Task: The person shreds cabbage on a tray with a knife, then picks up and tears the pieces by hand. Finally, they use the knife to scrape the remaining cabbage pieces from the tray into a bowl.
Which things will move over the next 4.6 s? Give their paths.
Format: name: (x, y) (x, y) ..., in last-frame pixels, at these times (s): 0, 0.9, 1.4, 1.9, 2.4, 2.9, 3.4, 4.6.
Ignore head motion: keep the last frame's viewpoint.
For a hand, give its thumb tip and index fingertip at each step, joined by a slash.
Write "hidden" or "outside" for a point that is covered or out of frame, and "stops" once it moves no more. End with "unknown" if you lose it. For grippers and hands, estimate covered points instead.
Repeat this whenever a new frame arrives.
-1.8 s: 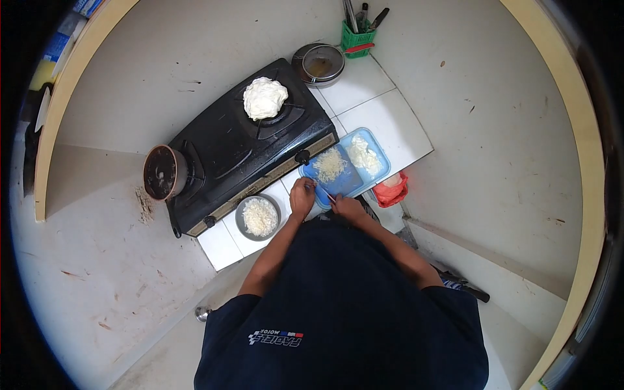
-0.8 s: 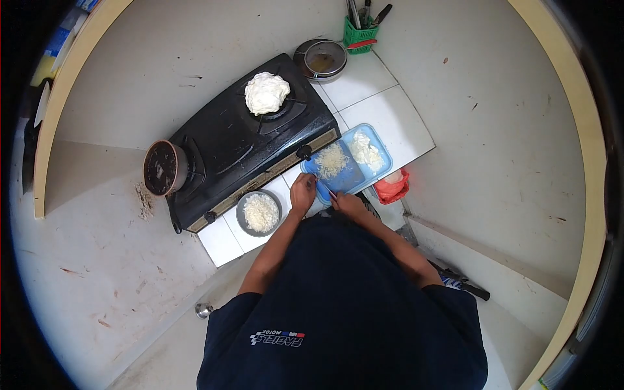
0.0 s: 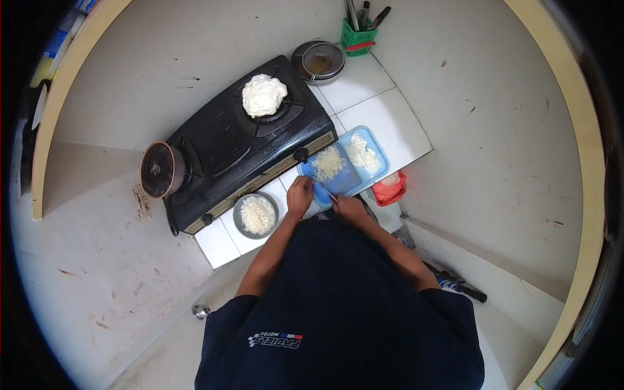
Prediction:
red-handled kitchen knife: (328, 193) (325, 195) (327, 193) (324, 196) (328, 194) (324, 194) (331, 186) (346, 182)
left hand: (310, 184)/(310, 183) (310, 184)/(309, 184) (311, 186)/(310, 185) (311, 184)/(309, 185) (310, 184)/(309, 183) (309, 185)/(309, 184) (311, 186)/(313, 179) (318, 186)/(325, 166)
right hand: (332, 203)/(342, 201) (330, 203)/(339, 201) (329, 202)/(339, 200) (327, 203)/(337, 201) (330, 203)/(339, 201) (327, 202)/(336, 199) (336, 199)/(344, 195) (358, 198)/(360, 192)

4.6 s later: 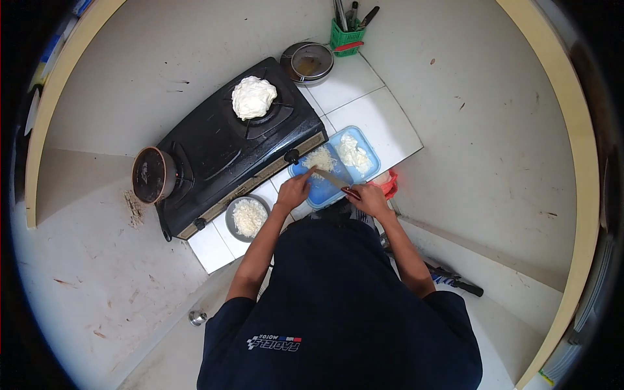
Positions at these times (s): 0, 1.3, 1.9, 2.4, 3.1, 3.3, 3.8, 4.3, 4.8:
red-handled kitchen knife: (337, 182) (386, 200) (375, 187) (349, 172) (335, 165) (331, 159) stops
small pale cabbage leaf piece: hidden (362, 156) (345, 153) (325, 167) (322, 179) stops
left hand: (310, 187)/(316, 166) (359, 160)/(366, 152) (345, 153)/(345, 150) (324, 169)/(326, 162) (317, 183)/(319, 177) (318, 181)/(321, 177) (318, 181)/(319, 173) stops
right hand: (350, 198)/(352, 192) (384, 218)/(387, 220) (375, 201)/(379, 202) (347, 186)/(351, 189) (325, 185)/(332, 180) (323, 184)/(332, 177) (324, 182)/(329, 174) stops

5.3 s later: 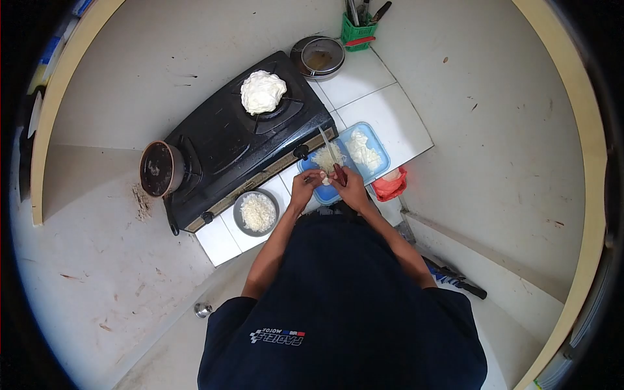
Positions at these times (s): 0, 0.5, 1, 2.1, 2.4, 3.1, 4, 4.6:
red-handled kitchen knife: (334, 161) (340, 167) (334, 176) (336, 177) (335, 178) (338, 184) (336, 187) (332, 186)
left hand: (323, 176)/(323, 172) (313, 178)/(310, 173) (316, 184)/(314, 179) (317, 180)/(316, 173) (317, 178)/(316, 171) (319, 180)/(316, 174) stops
right hand: (329, 180)/(336, 174) (336, 185)/(342, 181) (337, 196)/(344, 192) (340, 198)/(345, 192) (340, 194)/(347, 191) (347, 191)/(350, 191) (344, 197)/(351, 195) (338, 196)/(347, 193)

